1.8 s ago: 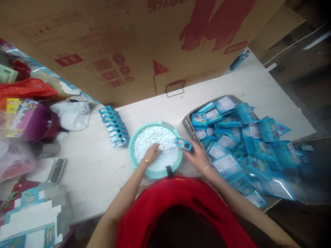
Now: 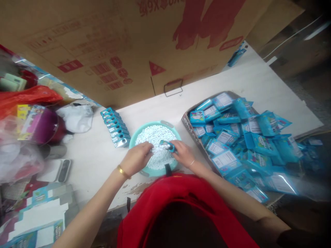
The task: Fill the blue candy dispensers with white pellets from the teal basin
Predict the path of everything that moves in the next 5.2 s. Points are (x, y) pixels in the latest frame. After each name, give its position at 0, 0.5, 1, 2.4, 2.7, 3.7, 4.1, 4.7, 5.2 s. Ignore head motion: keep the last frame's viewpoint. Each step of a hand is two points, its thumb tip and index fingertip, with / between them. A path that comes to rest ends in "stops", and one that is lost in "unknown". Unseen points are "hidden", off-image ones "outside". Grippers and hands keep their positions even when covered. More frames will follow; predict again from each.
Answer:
metal scoop: (160, 148) (155, 143) (162, 154) (162, 152) (156, 152) (161, 164) (115, 149) (136, 153) (160, 147)
blue candy dispenser: (168, 145) (170, 146) (180, 141) (180, 141) (170, 145) (161, 167) (117, 152) (123, 147) (123, 147)
blue candy dispenser: (197, 117) (197, 117) (197, 117) (197, 117) (197, 117) (197, 117) (199, 118) (192, 132) (184, 146)
left hand: (152, 153)/(153, 151) (146, 150)/(148, 149) (160, 156)/(161, 154) (159, 154)/(159, 152) (148, 156)/(149, 153) (156, 171)/(154, 165) (113, 157)/(111, 156) (132, 156)/(132, 153) (160, 147)/(159, 146)
right hand: (175, 151)/(169, 142) (174, 151)/(170, 142) (181, 147)/(182, 138) (180, 147)/(181, 138) (174, 151)/(172, 142) (163, 170)/(158, 159) (198, 115)/(210, 111) unknown

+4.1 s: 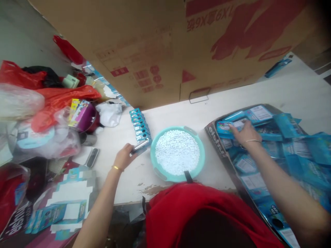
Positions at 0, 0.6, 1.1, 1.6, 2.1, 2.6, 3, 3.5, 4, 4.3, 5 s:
metal scoop: (140, 145) (157, 153) (180, 151) (187, 153) (178, 146) (183, 153) (184, 152) (180, 144) (185, 155) (183, 153) (173, 148)
blue candy dispenser: (228, 128) (219, 141) (209, 155) (191, 151) (194, 152) (206, 148) (193, 149) (193, 152) (203, 147) (197, 149) (197, 149)
left hand: (138, 152)/(136, 151) (153, 154)/(154, 152) (180, 151)/(180, 150) (181, 157)/(181, 152) (172, 152)/(172, 151) (181, 154)/(182, 152) (177, 156)/(178, 154) (173, 150)/(173, 151) (182, 157)/(183, 155) (176, 157)/(178, 154) (170, 151)/(169, 151)

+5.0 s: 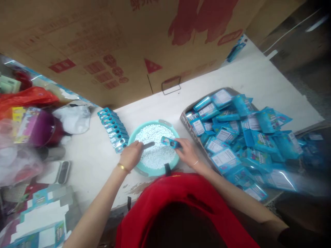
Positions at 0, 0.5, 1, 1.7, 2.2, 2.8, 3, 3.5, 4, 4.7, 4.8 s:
metal scoop: (148, 145) (162, 149) (161, 148) (162, 146) (156, 149) (162, 151) (165, 153) (110, 161) (122, 150) (159, 155) (164, 149)
blue candy dispenser: (170, 143) (179, 138) (165, 145) (179, 138) (172, 142) (165, 147) (163, 159) (114, 168) (122, 154) stops
blue candy dispenser: (198, 127) (198, 127) (198, 127) (198, 127) (198, 127) (198, 127) (198, 127) (198, 125) (205, 122) (186, 169) (183, 178)
left hand: (144, 150)/(144, 150) (159, 152)/(160, 150) (153, 152)/(154, 152) (159, 149)/(160, 148) (150, 153)/(151, 150) (157, 161)/(158, 150) (159, 164)/(159, 154) (112, 171)/(108, 168) (123, 157)/(118, 154) (160, 157)/(161, 155) (163, 153)/(164, 150)
right hand: (177, 148)/(173, 141) (183, 145)/(183, 137) (173, 150)/(168, 143) (185, 145)/(183, 137) (179, 148)/(176, 140) (171, 154)/(169, 146) (167, 162)/(163, 154) (196, 129)/(192, 120) (205, 125)/(207, 115) unknown

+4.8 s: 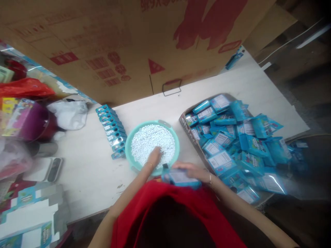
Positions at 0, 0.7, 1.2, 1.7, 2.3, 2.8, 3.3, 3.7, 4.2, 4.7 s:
metal scoop: (161, 150) (153, 152) (160, 157) (149, 148) (156, 149) (163, 151) (159, 147) (156, 149) (163, 150) (158, 146)
blue candy dispenser: (181, 178) (175, 152) (168, 152) (181, 146) (175, 146) (166, 149) (176, 144) (174, 145) (166, 148) (177, 142)
left hand: (161, 153)/(161, 151) (145, 158)/(148, 152) (149, 161)/(152, 163) (147, 151)/(147, 151) (150, 153)/(151, 150) (152, 154)/(154, 156) (156, 150)/(157, 148) (150, 153)/(150, 150) (153, 153)/(155, 154) (157, 147)/(157, 145)
right hand: (188, 175)/(173, 168) (174, 167)/(173, 143) (168, 164)/(167, 143) (182, 151)/(180, 143) (177, 153)/(175, 143) (171, 154)/(167, 146) (179, 151)/(179, 142) (178, 150)/(176, 143) (171, 153)/(168, 146) (181, 148)/(180, 141)

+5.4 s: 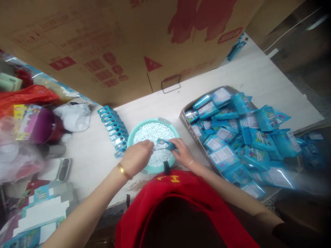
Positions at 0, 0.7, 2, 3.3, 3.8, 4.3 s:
metal scoop: (160, 146) (161, 149) (152, 162) hidden (158, 157) (167, 155)
blue candy dispenser: (165, 144) (178, 138) (155, 164) hidden (127, 157) (127, 157)
blue candy dispenser: hidden hidden hidden hidden (245, 147) (223, 157)
left hand: (152, 151)/(152, 151) (157, 152)/(159, 150) (145, 173)/(145, 160) unknown
right hand: (172, 149)/(168, 142) (181, 144)/(181, 136) (155, 167)/(150, 158) (241, 148)/(244, 143) (244, 155)/(245, 139) (216, 149)/(208, 148)

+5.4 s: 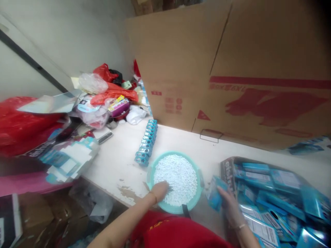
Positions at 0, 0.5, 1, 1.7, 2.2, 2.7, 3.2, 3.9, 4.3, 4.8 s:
metal scoop: (170, 188) (176, 186) (175, 177) (184, 176) (181, 176) (179, 176) (177, 169) (180, 178) (185, 179) (174, 180)
blue candy dispenser: hidden (203, 199) (202, 184) (187, 180) (202, 181) (192, 180) (189, 181) (201, 181) (187, 182) (200, 181)
left hand: (169, 191)/(169, 190) (177, 189)/(177, 187) (169, 178)/(170, 175) (175, 175)/(175, 176) (177, 178)/(178, 177) (172, 178)/(173, 176) (170, 171)/(170, 172) (172, 179)/(173, 177) (177, 178)/(176, 180) (171, 181)/(171, 181)

